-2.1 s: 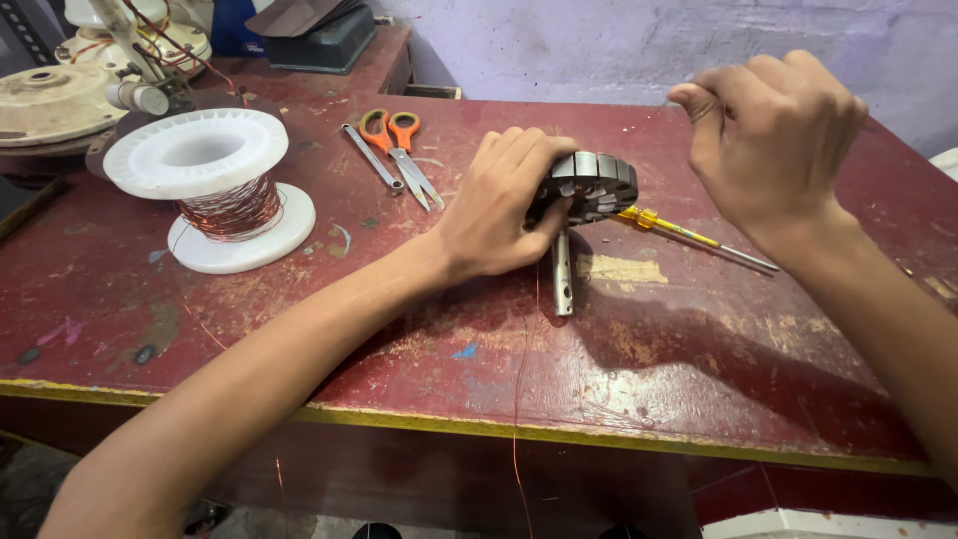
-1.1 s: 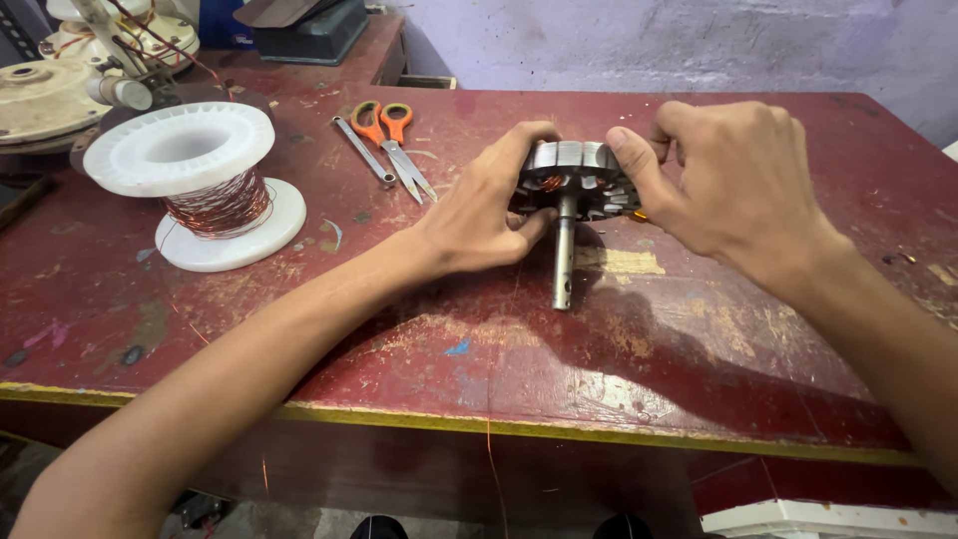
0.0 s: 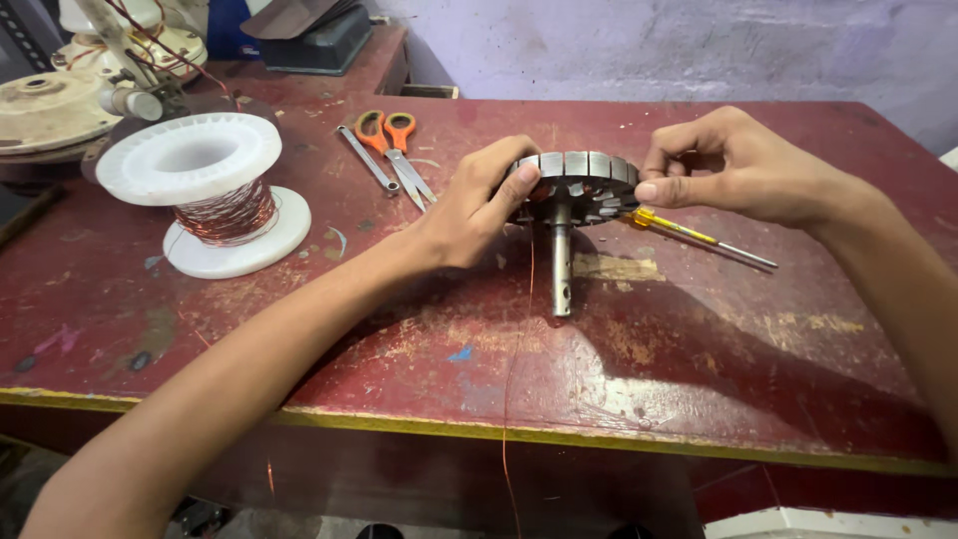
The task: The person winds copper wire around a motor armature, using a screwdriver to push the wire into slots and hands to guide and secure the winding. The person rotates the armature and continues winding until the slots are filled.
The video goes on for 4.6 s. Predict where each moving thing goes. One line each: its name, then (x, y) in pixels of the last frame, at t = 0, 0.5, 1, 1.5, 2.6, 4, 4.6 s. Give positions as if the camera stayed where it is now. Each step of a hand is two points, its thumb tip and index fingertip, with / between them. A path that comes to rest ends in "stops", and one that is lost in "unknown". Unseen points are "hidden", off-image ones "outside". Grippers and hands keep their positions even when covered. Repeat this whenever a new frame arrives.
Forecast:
copper wire strand: (519, 332) (517, 333) (518, 332) (520, 336) (545, 349) (567, 343) (608, 339)
left hand: (535, 165)/(528, 174) (531, 166)/(524, 174) (536, 168)/(528, 176) (532, 170)/(527, 158) (546, 195)/(539, 155) (548, 212)/(533, 164) (553, 209)/(540, 164)
right hand: (643, 200)/(657, 207) (679, 158)/(689, 157) (732, 137)/(739, 135) (712, 81)/(717, 104) (592, 200)/(615, 178) (575, 193)/(599, 152) (634, 122)/(624, 142)

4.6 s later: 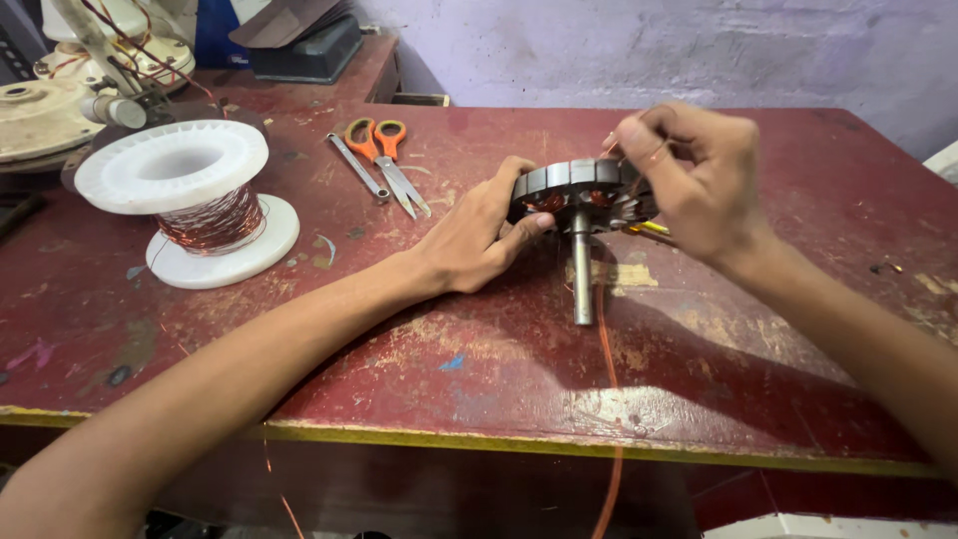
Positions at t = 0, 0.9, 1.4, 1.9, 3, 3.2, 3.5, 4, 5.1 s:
copper wire strand: (606, 344) (565, 343) (534, 385) (571, 352) (563, 340) (559, 505) (560, 477) (555, 482) (523, 366)
left hand: (550, 217)/(537, 172) (542, 215)/(527, 186) (554, 221)/(536, 159) (573, 205)/(574, 154) (545, 205)/(559, 160) (542, 206)/(555, 160) (543, 205)/(552, 152) (544, 214)/(558, 144) (535, 216)/(540, 161)
right hand: (629, 130)/(620, 150) (633, 124)/(622, 127) (614, 142)/(611, 146) (634, 139)/(633, 142) (526, 492)/(511, 470) (610, 477)/(566, 461) (609, 212)/(617, 168) (557, 207)/(577, 166) (534, 285)/(530, 278)

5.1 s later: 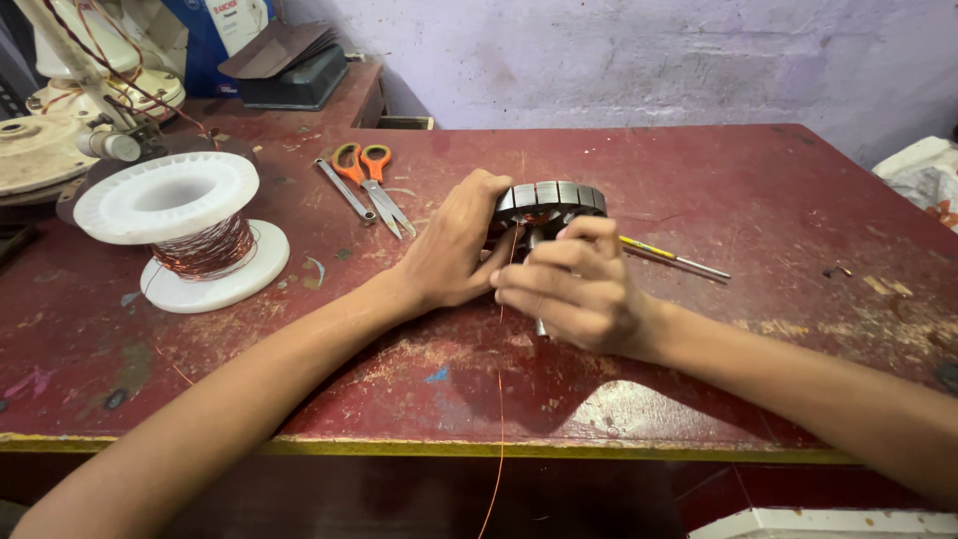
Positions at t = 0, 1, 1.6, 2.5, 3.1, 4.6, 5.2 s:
copper wire strand: (500, 374) (524, 354) (402, 335) (444, 275) (517, 333) (294, 267) (386, 293)
left hand: (509, 233)/(510, 183) (526, 233)/(514, 179) (515, 215)/(515, 187) (518, 205)/(521, 175) (532, 213)/(517, 174) (515, 192)/(518, 180) (528, 203)/(523, 188)
right hand: (508, 298)/(504, 291) (539, 226)/(554, 182) (544, 226)/(556, 180) (542, 231)/(547, 180) (535, 216)/(549, 182) (548, 228)/(553, 182) (554, 229)/(553, 185)

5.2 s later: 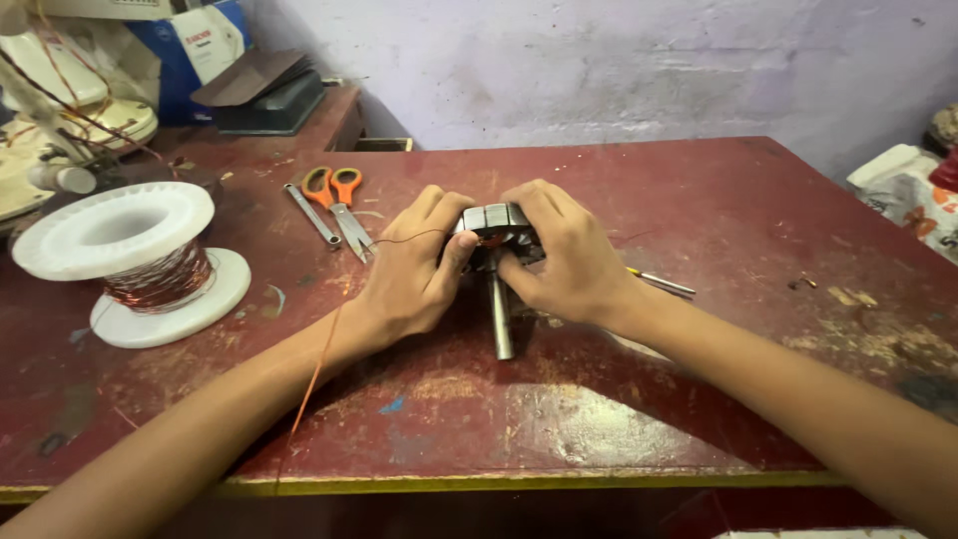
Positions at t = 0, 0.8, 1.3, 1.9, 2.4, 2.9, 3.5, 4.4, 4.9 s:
copper wire strand: (332, 329) (351, 333) (305, 292) (416, 357) (488, 247) (645, 299) (700, 290) (693, 308) (693, 249)
left hand: (478, 229)/(476, 213) (481, 238)/(472, 219) (472, 234)/(472, 218) (495, 263)/(485, 199) (491, 257)/(490, 224) (479, 223)/(502, 208) (494, 238)/(493, 219) (503, 249)/(481, 207) (503, 250)/(488, 207)
right hand: (512, 252)/(508, 208) (509, 257)/(508, 209) (478, 250)/(498, 184) (483, 249)/(470, 226) (497, 221)/(494, 217) (505, 205)/(498, 193) (551, 169)/(547, 171) (521, 195)/(508, 196) (538, 176)/(534, 178)

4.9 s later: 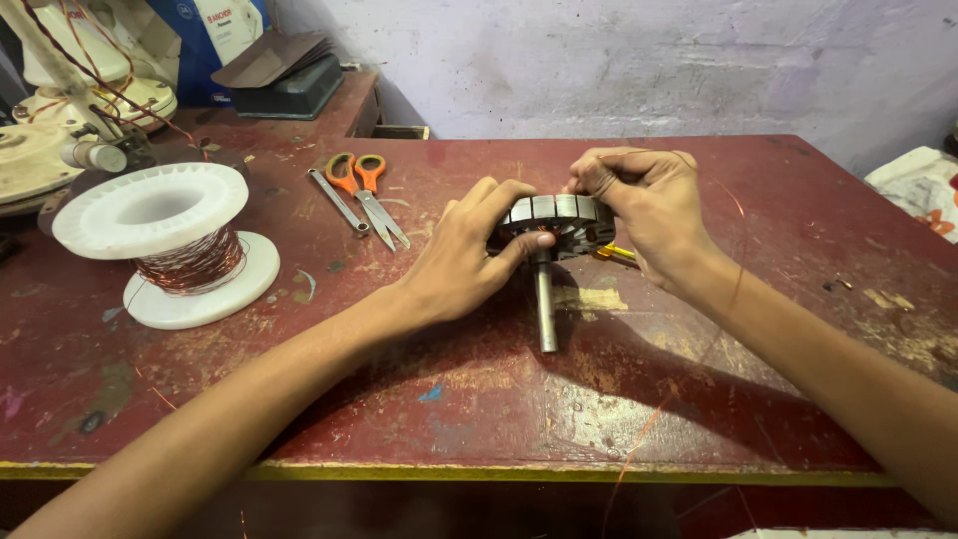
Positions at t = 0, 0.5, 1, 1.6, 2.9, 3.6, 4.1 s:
copper wire strand: (742, 247) (661, 346) (641, 332) (644, 323) (642, 270) (647, 274) (590, 135)
left hand: (548, 241)/(532, 197) (547, 242)/(535, 202) (539, 241)/(534, 198) (542, 243)/(522, 212) stops
right hand: (584, 168)/(578, 169) (636, 118)/(629, 123) (584, 181)/(564, 193) (607, 152)/(602, 163) (574, 182)/(557, 206) (569, 209)/(561, 206) (562, 213)/(557, 195)

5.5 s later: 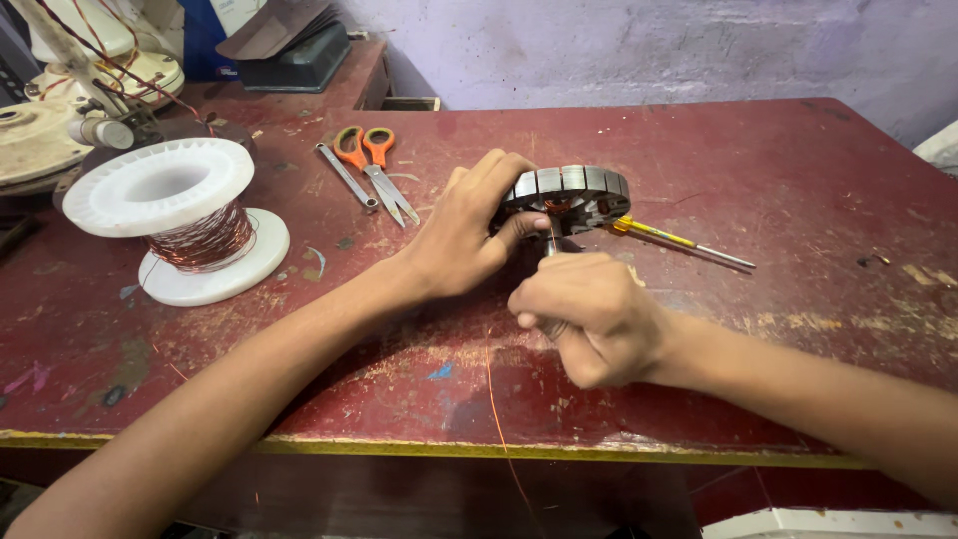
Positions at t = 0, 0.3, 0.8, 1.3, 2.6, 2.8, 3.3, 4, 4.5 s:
copper wire strand: (493, 392) (503, 419) (569, 245) (568, 236) (506, 367) (518, 308) (535, 336) (533, 300) (544, 352)
yellow-handled screwdriver: (674, 240) (674, 240) (674, 240) (674, 240) (674, 240) (674, 240) (668, 250) (665, 255) (618, 234)
left hand: (546, 222)/(531, 181) (549, 232)/(535, 189) (548, 223)/(541, 180) (547, 225)/(531, 184) (514, 235)/(524, 186) (515, 233)/(523, 185) (515, 233)/(521, 183) (556, 234)/(541, 170) (557, 230)/(549, 170)
right hand: (559, 314)/(526, 315) (564, 377)/(521, 376) (567, 261)/(572, 197) (555, 213)/(538, 189) (508, 347)/(505, 331) (511, 404)/(499, 401) (629, 164)/(610, 154) (667, 240)/(667, 219) (624, 266)/(673, 265)

